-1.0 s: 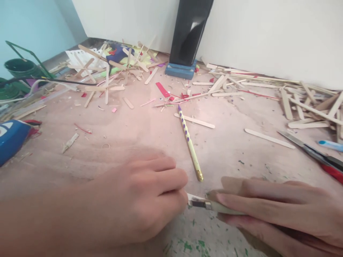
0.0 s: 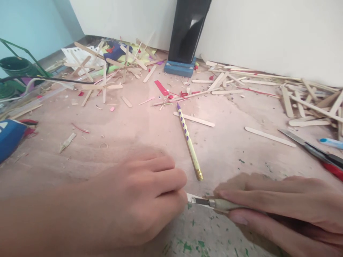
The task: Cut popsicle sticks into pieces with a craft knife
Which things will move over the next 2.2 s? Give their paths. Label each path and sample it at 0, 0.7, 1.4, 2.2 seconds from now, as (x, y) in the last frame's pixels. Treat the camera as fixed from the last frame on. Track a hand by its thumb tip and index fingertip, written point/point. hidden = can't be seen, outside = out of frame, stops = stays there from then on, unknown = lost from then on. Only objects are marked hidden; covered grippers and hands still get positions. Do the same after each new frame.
craft knife with pale handle: (219, 204) (226, 211) (220, 206) (220, 206)
right hand: (227, 227)/(214, 204) (239, 214)/(220, 188) (233, 214)/(207, 194) (235, 216)/(207, 193)

